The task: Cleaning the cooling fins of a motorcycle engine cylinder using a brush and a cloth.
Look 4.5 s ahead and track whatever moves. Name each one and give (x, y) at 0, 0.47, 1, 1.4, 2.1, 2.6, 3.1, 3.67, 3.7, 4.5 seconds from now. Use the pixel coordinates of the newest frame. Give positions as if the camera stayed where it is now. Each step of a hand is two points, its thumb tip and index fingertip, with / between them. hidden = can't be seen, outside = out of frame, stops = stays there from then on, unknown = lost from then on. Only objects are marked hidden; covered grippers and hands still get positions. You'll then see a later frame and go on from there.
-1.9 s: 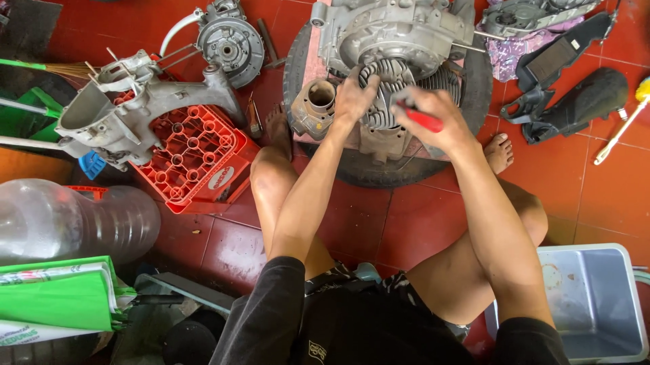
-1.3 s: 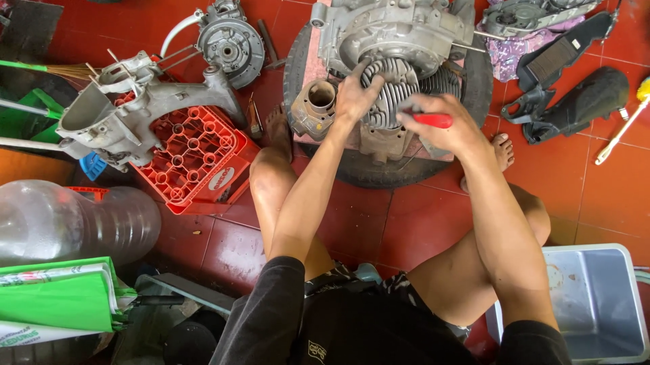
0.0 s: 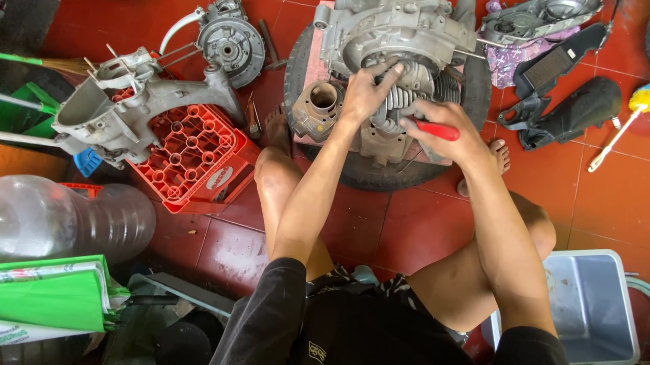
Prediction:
finned silver cylinder head: (399, 98) (401, 97) (402, 96) (399, 95) (400, 96) (400, 96) (397, 95) (404, 111) (403, 109) (395, 106)
red-handled wire brush: (426, 126) (433, 121) (430, 131) (438, 119) (445, 116) (439, 121) (432, 122) (433, 119) (431, 116) (401, 122)
left hand: (402, 70)/(394, 60) (409, 71)/(403, 56) (403, 68)/(394, 59) (403, 67)/(394, 57) (401, 67)/(387, 61) (393, 66)/(383, 64) (391, 65)/(381, 64) (389, 82)/(382, 88) (388, 83)/(380, 89) (392, 81)/(368, 86)
right hand: (406, 126)/(408, 118) (411, 119)/(413, 110) (409, 136)/(417, 137) (413, 118)/(415, 112) (421, 113)/(426, 111) (413, 115)/(417, 108) (409, 121)/(414, 119) (411, 126)/(415, 120) (410, 125)/(414, 121) (384, 129)/(384, 123)

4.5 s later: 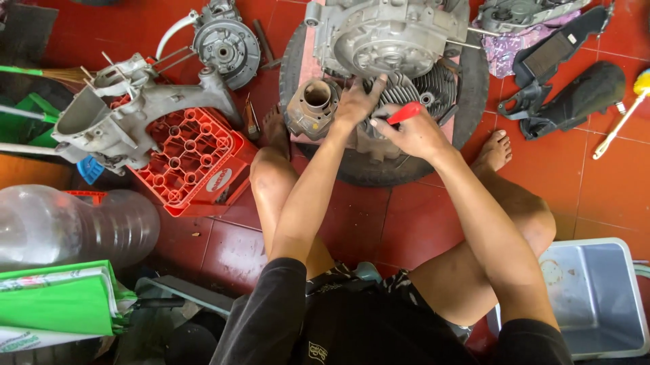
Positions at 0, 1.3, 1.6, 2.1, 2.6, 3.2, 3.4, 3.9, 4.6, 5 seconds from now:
red-handled wire brush: (396, 117) (392, 145) (395, 144) (394, 145) (417, 135) (411, 123) (411, 128) (417, 122) (424, 119) (444, 105)
left hand: (386, 76)/(363, 81) (393, 78)/(371, 76) (393, 81)/(371, 78) (383, 81)/(370, 74) (363, 85)/(356, 73) (359, 89)/(354, 71) (361, 90)/(356, 70) (361, 91)/(358, 70) (370, 83)/(355, 74) (363, 79)/(360, 88)
right hand: (379, 125)/(379, 119) (380, 149)/(382, 141) (386, 150)/(390, 135) (383, 147)/(390, 133) (405, 135)/(414, 128) (395, 131)/(400, 118) (399, 134)/(407, 131) (401, 129)/(410, 125) (409, 131)/(418, 131) (437, 103)/(450, 122)

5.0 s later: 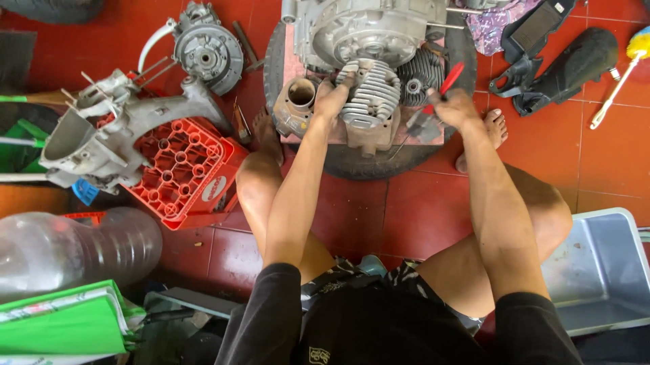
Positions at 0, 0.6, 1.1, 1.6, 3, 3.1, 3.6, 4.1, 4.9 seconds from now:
finned silver cylinder head: (370, 93) (371, 95) (370, 83) (368, 83) (389, 88) (388, 84) (388, 89) stops
small grey abrasive cloth: (428, 130) (428, 130) (433, 123) (407, 84) (426, 87) (426, 85) (430, 86) (421, 81) (428, 87)
left hand: (352, 75)/(350, 83) (358, 76)/(342, 79) (356, 64)/(333, 61) (362, 66)/(349, 64) (387, 87)/(375, 67) (388, 84)/(376, 64) (389, 89)/(377, 71) (389, 94)/(374, 79) (384, 95)/(373, 76)
right hand: (431, 92)/(446, 109) (428, 109)/(440, 110) (432, 123)/(444, 121) (403, 90)/(396, 88) (415, 91)/(411, 78) (414, 91)/(413, 80) (415, 97)/(410, 90) (412, 87)/(401, 71) (413, 89)/(409, 89)

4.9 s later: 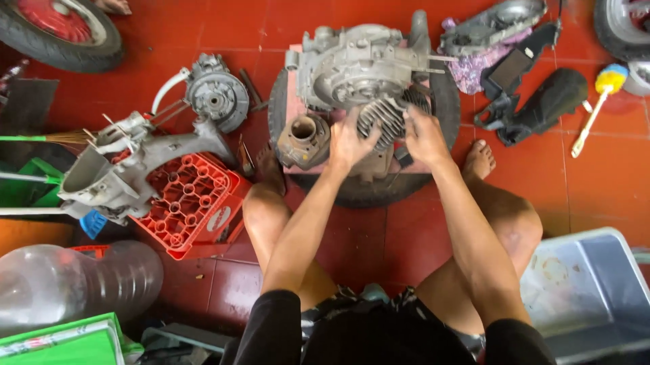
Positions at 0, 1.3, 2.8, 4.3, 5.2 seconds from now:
small grey abrasive cloth: (409, 109) (380, 114) (405, 104) (409, 101) (377, 108)
left hand: (379, 124)/(369, 109) (381, 143)/(359, 105) (388, 125)/(359, 107) (382, 129)/(352, 109) (380, 129)/(353, 109)
right hand: (405, 118)/(401, 119) (387, 129)/(376, 118) (393, 105)/(394, 102) (394, 110)/(396, 121) (376, 126)/(369, 109)

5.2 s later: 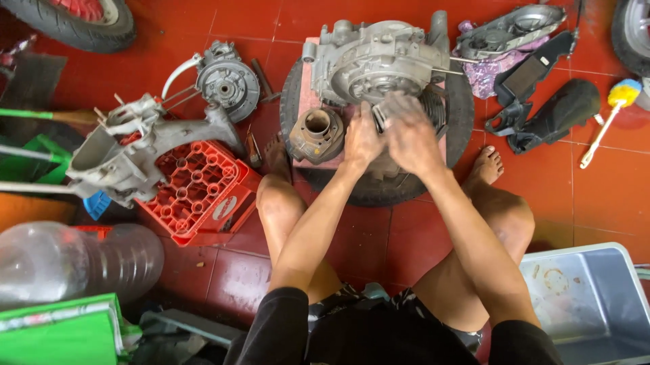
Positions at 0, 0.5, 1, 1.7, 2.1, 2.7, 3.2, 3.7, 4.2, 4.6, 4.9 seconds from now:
small grey abrasive cloth: (392, 105) (397, 101) (401, 103) (390, 107) (384, 111) (414, 101) (398, 103) (421, 99) (405, 102) stops
right hand: (389, 123)/(383, 105) (393, 119)/(387, 99) (389, 119)/(391, 110) (375, 126)/(375, 112) (381, 129)/(377, 115) (402, 110)/(403, 108) (388, 116)/(388, 104) (408, 107)/(411, 111) (394, 118)/(393, 102) (395, 117)/(390, 99) (397, 114)/(393, 97)

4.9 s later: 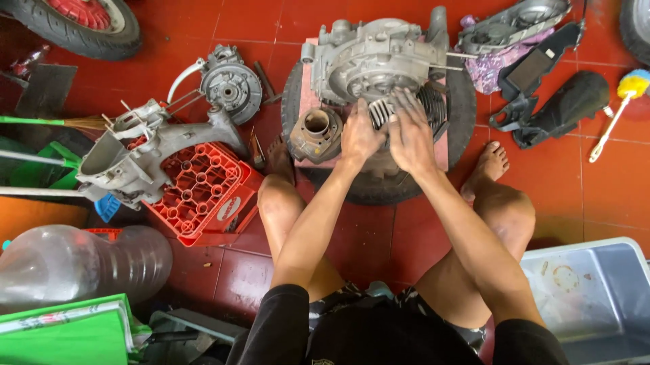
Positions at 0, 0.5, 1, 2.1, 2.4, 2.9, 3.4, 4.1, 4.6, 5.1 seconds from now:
small grey abrasive cloth: (401, 99) (407, 100) (409, 97) (411, 96) (413, 98) (409, 95) (384, 108) (382, 109) (386, 105) (413, 95)
right hand: (393, 113)/(390, 96) (401, 117)/(400, 106) (400, 114)/(401, 108) (407, 108)/(406, 97) (408, 115)/(407, 106) (402, 112)/(400, 108) (377, 127)/(370, 109) (380, 127)/(374, 100) (384, 116)/(379, 101) (412, 105)/(408, 86)

